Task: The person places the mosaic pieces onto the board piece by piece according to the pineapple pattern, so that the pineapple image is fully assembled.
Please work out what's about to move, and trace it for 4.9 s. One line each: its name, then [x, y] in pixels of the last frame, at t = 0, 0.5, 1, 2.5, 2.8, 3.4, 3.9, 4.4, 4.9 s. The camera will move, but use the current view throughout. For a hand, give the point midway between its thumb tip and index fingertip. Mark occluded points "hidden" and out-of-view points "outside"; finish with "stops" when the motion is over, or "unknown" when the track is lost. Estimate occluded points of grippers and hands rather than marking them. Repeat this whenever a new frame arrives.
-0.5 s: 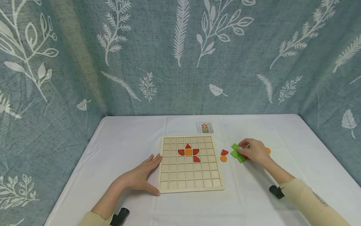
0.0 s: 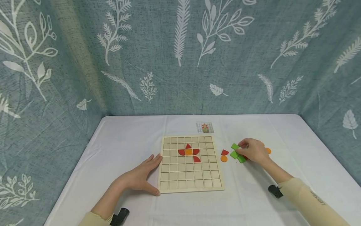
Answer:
orange round tile: [224, 159] [224, 159] [224, 158] [210, 155] [198, 156] [190, 158] stops
right hand: [229, 147] [228, 147] [219, 154] [202, 155] [191, 156] [183, 158] [182, 158] [181, 157] [202, 147]

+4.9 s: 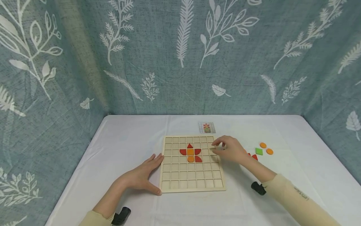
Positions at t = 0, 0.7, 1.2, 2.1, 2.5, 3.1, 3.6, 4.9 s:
red quarter-circle tile: [226, 153] [225, 152] [224, 154] [227, 156] [226, 157] [221, 152] [199, 155] [185, 161]
right hand: [204, 148] [218, 152] [216, 153] [218, 155] [219, 156] [215, 152] [193, 155] [182, 159]

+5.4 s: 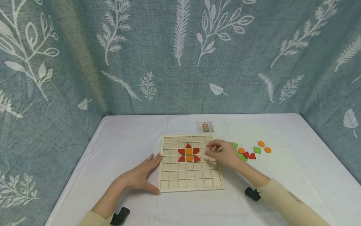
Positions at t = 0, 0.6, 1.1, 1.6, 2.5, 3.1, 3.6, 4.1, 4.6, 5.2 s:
orange round tile: [241, 151] [241, 151] [241, 151] [242, 150] [215, 156] [198, 165] stops
right hand: [198, 149] [224, 147] [235, 147] [232, 149] [207, 156] [191, 164] [196, 160] [223, 144] stops

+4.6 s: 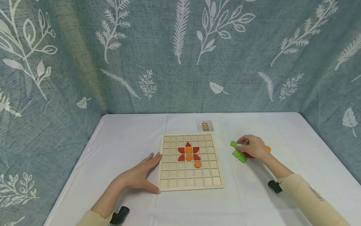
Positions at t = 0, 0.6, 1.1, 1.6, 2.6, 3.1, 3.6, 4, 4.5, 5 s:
green square tile: [234, 144] [231, 144] [214, 148] [201, 153] [190, 165] stops
right hand: [228, 144] [225, 144] [209, 148] [196, 153] [186, 163] [203, 155] [235, 145] [252, 140] [253, 143] [246, 141]

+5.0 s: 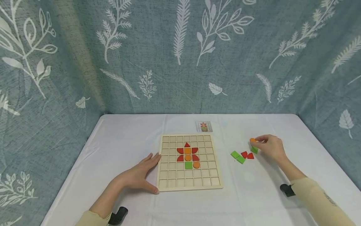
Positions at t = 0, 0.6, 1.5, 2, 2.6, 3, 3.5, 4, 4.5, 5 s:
orange round tile: [253, 141] [216, 144] [183, 163] [181, 166] stops
right hand: [244, 142] [209, 145] [177, 163] [177, 163] [176, 165] [177, 164] [209, 150] [245, 148] stops

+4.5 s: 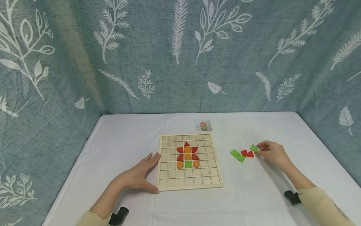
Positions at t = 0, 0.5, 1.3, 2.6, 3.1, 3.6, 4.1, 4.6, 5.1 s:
green square tile: [254, 148] [254, 146] [215, 156] [197, 172] stops
orange round tile: [265, 148] [265, 148] [265, 148] [265, 148] [265, 148] [265, 148] [265, 147] [265, 148] [246, 146]
right hand: [247, 148] [246, 147] [210, 156] [198, 164] [231, 145] [251, 141] [257, 146] [256, 148] [237, 147]

